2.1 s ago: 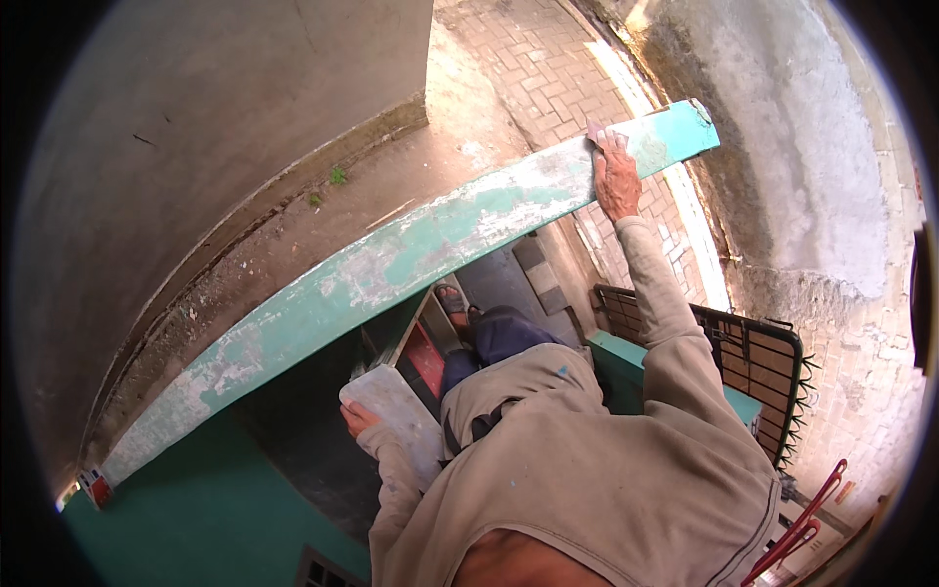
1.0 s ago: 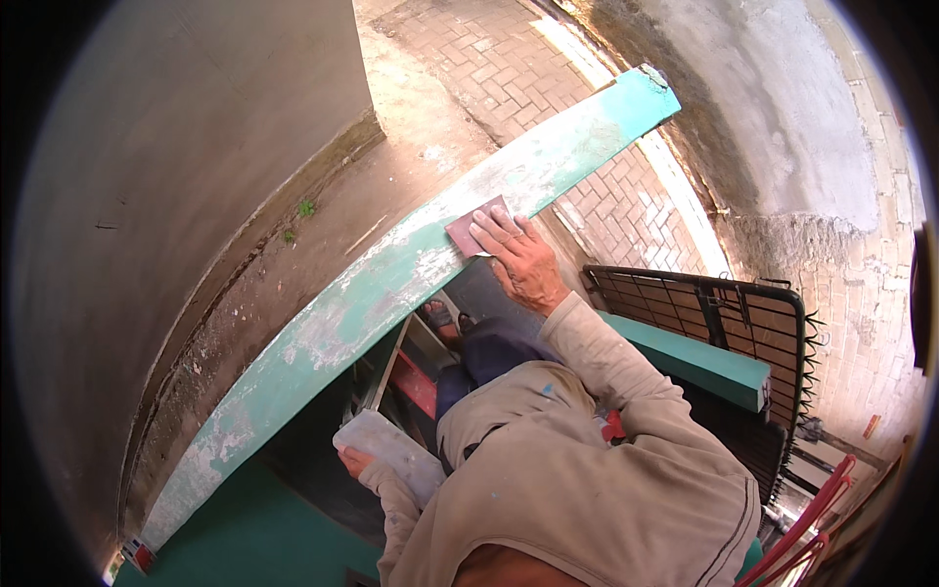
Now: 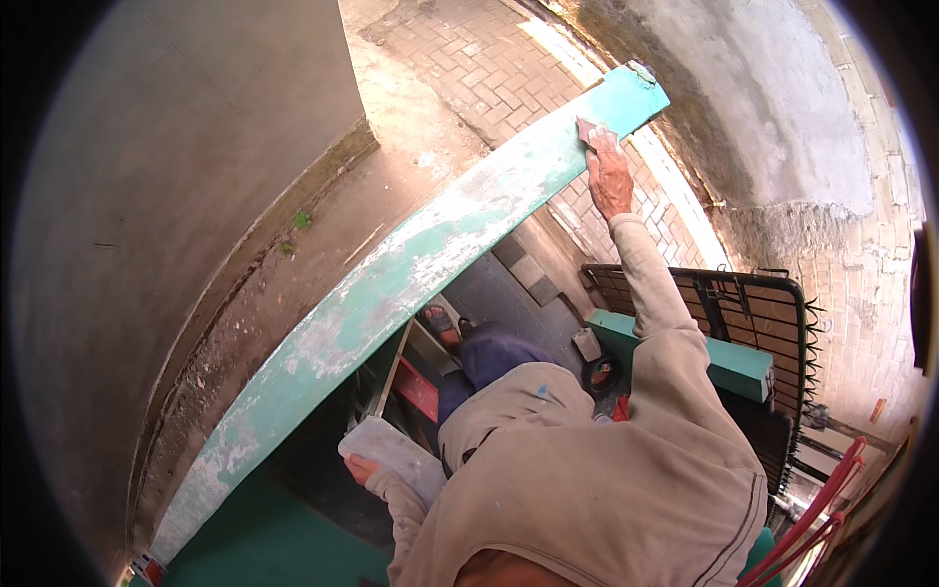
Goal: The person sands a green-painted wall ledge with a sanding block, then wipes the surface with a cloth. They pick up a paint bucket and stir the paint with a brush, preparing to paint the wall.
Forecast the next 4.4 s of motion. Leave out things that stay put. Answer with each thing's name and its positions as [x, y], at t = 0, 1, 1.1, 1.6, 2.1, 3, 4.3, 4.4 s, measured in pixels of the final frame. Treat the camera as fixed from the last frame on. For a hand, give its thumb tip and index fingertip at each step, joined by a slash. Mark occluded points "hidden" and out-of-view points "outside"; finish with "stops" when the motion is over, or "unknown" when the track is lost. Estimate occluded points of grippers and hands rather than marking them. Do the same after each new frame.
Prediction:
reddish sandpaper sanding block: [593, 135] [506, 172] [475, 203] [512, 193] [484, 225] [404, 304] [247, 457] [239, 464]
left hand: [345, 451]/[345, 449] [346, 455]/[346, 454] [346, 454]/[347, 451] [352, 453]/[349, 454] [354, 456]/[355, 454] [360, 446]/[359, 447] [365, 440]/[361, 442] [365, 440]/[361, 442]
right hand: [589, 156]/[593, 132] [509, 202]/[503, 170] [482, 236]/[470, 203] [520, 222]/[505, 188] [508, 249]/[480, 224] [443, 312]/[392, 320] [271, 455]/[245, 464] [265, 460]/[240, 468]

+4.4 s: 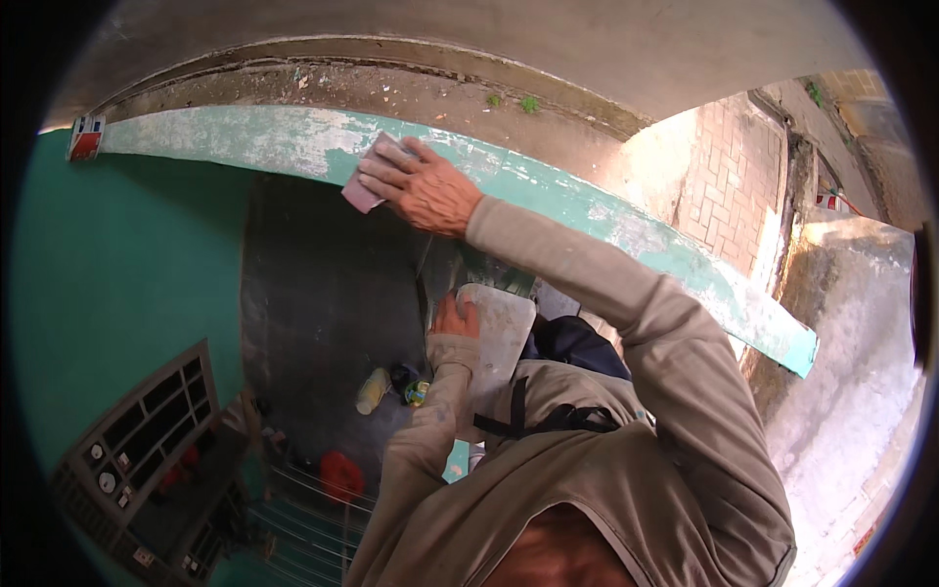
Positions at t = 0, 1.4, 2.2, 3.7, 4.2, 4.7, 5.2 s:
reddish sandpaper sanding block: [374, 173] [589, 218] [705, 281] [676, 265] [773, 319] [730, 299] [758, 313]
left hand: [467, 300]/[450, 293] [471, 305]/[453, 299] [462, 304]/[443, 300] [439, 296]/[430, 288] [421, 290]/[409, 284] [403, 284]/[395, 290] [400, 265]/[389, 277]
right hand: [403, 205]/[370, 177] [579, 254]/[574, 209] [691, 301]/[701, 272] [663, 293]/[687, 262] [759, 327]/[773, 314] [716, 323]/[737, 299] [742, 329]/[762, 312]

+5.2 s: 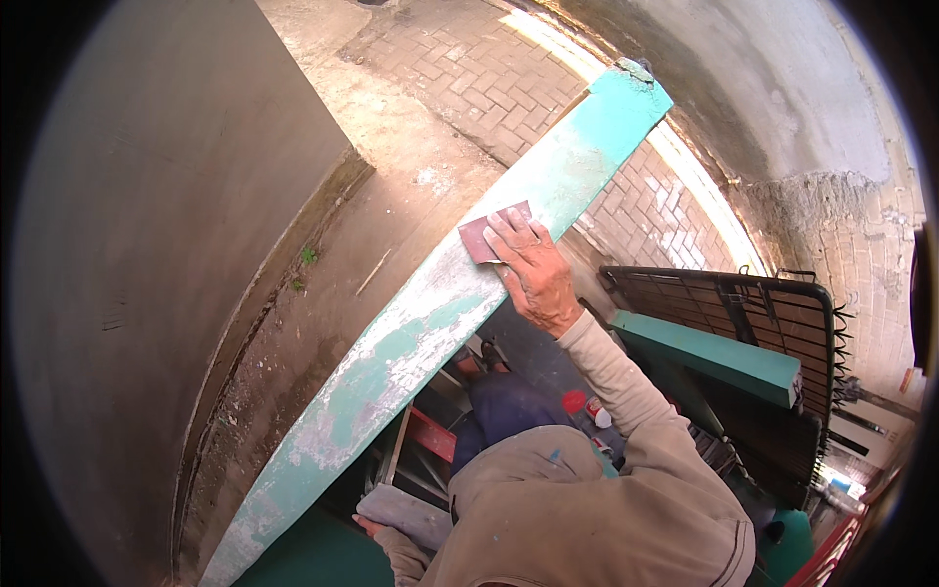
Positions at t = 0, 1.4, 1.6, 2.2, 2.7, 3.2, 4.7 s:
reddish sandpaper sanding block: [494, 233] [589, 163] [579, 169] [560, 179] [483, 252] [494, 248] [420, 324]
left hand: [349, 509]/[364, 506] [348, 505]/[364, 506] [350, 505]/[367, 506] [347, 508]/[363, 506] [350, 507]/[368, 497] [356, 512]/[369, 502] [378, 511]/[366, 502]
right hand: [508, 268]/[491, 231] [569, 193]/[580, 161] [562, 195]/[574, 163] [546, 214]/[552, 178] [490, 294]/[480, 249] [498, 289]/[485, 249] [439, 347]/[412, 323]

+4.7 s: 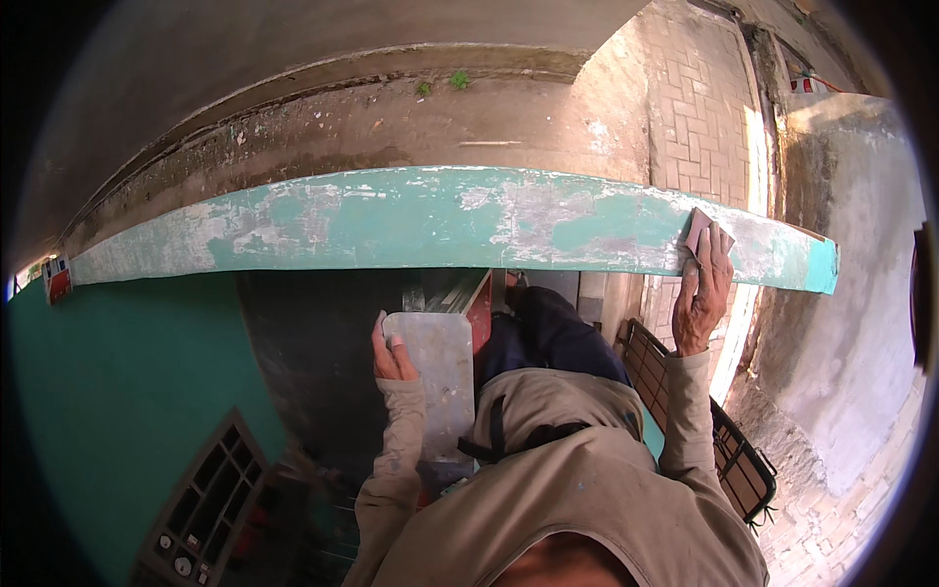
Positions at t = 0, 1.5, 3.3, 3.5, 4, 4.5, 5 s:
reddish sandpaper sanding block: [707, 236] [712, 232] hidden [694, 325] [562, 208] [559, 202] [561, 211]
left hand: [393, 339]/[381, 317] [372, 351]/[362, 327] [301, 297]/[284, 276] [300, 297]/[278, 277] [325, 319]/[296, 296] [327, 331]/[302, 304] [351, 303]/[335, 285]
right hand: [695, 263]/[704, 229] [706, 249]/[725, 226] unknown

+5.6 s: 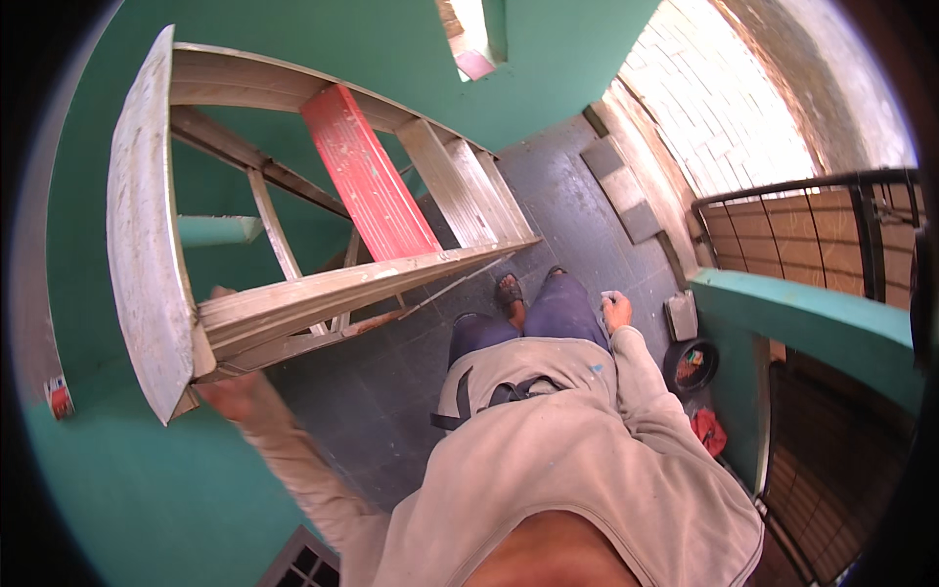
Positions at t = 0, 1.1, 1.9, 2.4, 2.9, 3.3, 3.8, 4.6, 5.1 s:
left hand: [181, 374]/[191, 318] [341, 308]/[314, 296] [338, 289]/[299, 273] [339, 255]/[302, 236] [356, 256]/[316, 235] [361, 257]/[317, 238] [437, 414]/[438, 401] [488, 513]/[498, 505] [482, 502]/[488, 493]
right hand: [605, 299]/[603, 295] [488, 433]/[488, 430] [478, 454]/[477, 449] [455, 489]/[455, 486] [428, 496]/[429, 493] [447, 496]/[449, 492] [470, 513]/[471, 510] [552, 500]/[555, 498] [570, 485]/[575, 483]

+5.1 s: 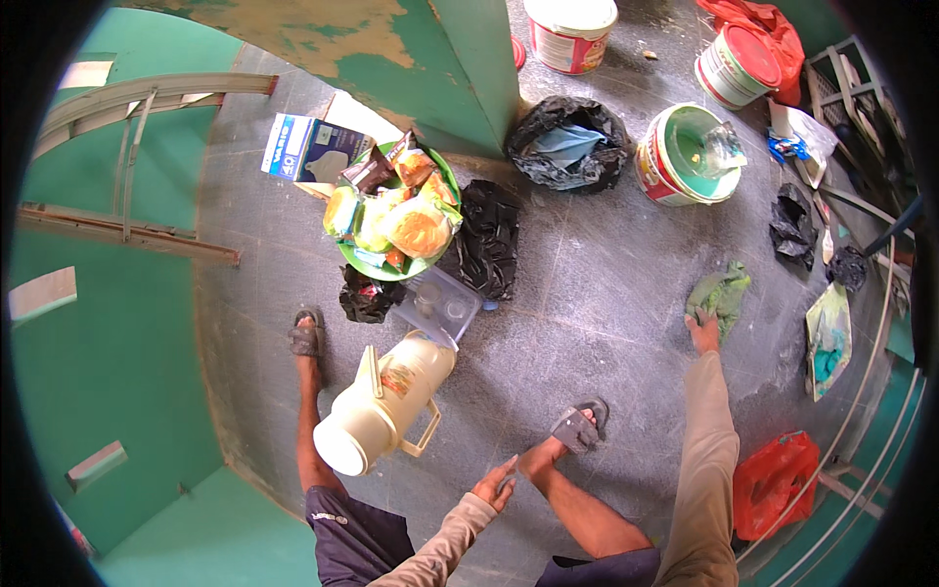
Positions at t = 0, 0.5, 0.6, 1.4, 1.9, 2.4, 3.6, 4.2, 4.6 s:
green cloth: [717, 298] [716, 392] [710, 485] hidden hidden hidden hidden hidden hidden
left hand: [513, 481]/[513, 455] [579, 513]/[579, 464] [587, 565]/[576, 493] [36, 333]/[37, 311] unknown
right hand: [688, 316]/[695, 307] [740, 434]/[743, 424] [751, 514]/[759, 498] unknown

